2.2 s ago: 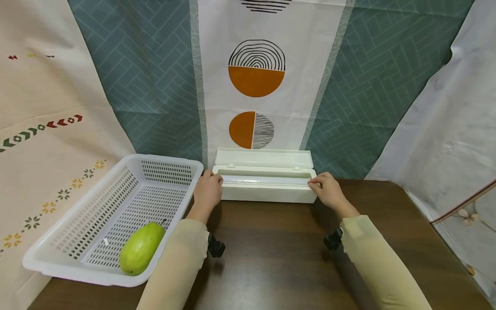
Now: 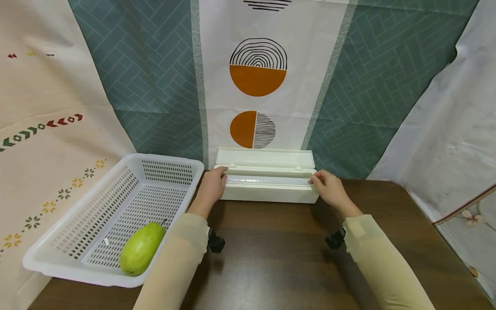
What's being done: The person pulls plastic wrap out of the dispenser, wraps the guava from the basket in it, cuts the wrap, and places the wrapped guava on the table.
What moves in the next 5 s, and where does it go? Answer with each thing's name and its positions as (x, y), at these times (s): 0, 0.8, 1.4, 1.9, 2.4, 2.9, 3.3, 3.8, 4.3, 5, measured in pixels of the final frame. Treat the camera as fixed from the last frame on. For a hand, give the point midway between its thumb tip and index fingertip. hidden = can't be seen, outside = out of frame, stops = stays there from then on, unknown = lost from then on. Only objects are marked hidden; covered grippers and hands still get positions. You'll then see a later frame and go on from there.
right hand: (309, 180) (310, 181) (312, 179) (313, 178) (314, 176) (314, 174) (315, 173) (316, 172) stops

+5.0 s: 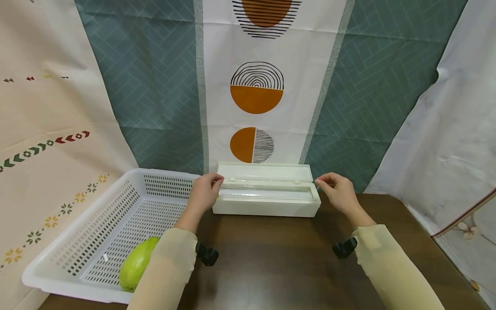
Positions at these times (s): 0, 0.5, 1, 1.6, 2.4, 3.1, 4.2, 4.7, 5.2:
right hand: (315, 181) (316, 180) (317, 178) (317, 176) (319, 174) (320, 173) (323, 171) stops

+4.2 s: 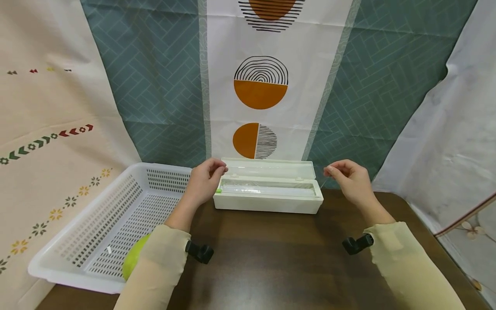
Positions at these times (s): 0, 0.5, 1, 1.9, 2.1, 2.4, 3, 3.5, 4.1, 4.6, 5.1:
right hand: (326, 169) (328, 167) (329, 166) (332, 164) (332, 164) (333, 163) (335, 162) (337, 161) (339, 160) (340, 160) (343, 158)

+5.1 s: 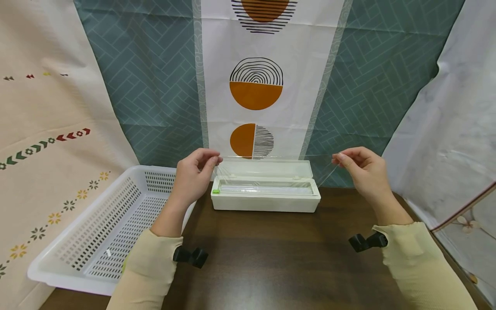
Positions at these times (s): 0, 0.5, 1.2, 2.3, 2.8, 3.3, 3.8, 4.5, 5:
clear plastic wrap: (272, 172) (273, 171) (273, 170) (273, 175) (274, 185) (274, 197) (273, 206) (272, 219) (271, 224)
left hand: (216, 156) (216, 154) (215, 153) (216, 163) (220, 175) (224, 186) (229, 200) (232, 222) (233, 237)
right hand: (337, 156) (340, 154) (344, 153) (343, 162) (339, 171) (335, 184) (330, 198) (322, 227) (318, 243)

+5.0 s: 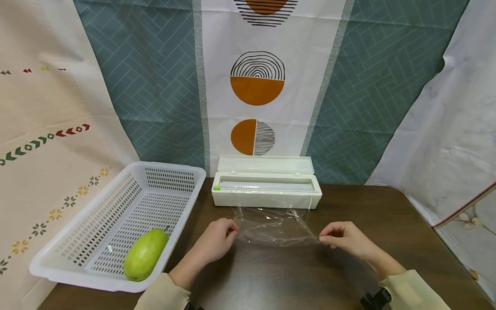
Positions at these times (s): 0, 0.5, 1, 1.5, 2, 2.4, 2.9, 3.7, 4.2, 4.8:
clear plastic wrap: (272, 220) (271, 225) (270, 229) stops
left hand: (234, 234) (228, 251) (217, 262) (219, 266) (226, 242) (223, 230) (213, 221) (194, 214) (179, 211) (161, 211)
right hand: (319, 240) (319, 256) (325, 266) (325, 270) stops

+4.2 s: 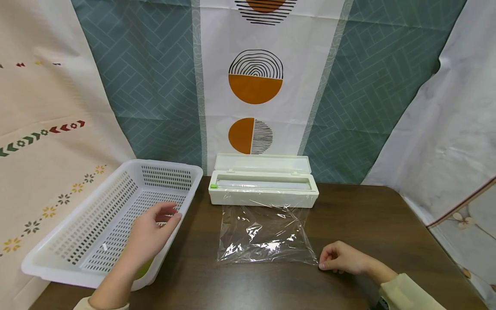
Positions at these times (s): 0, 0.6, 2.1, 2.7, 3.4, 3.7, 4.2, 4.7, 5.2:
green guava: (143, 268) (143, 268) (143, 254) (143, 254) (143, 246) (143, 241) (145, 232) (152, 220) (165, 215)
left hand: (176, 209) (157, 209) (147, 233) (147, 237) (143, 228) (141, 225) (142, 215) (152, 206) (166, 202)

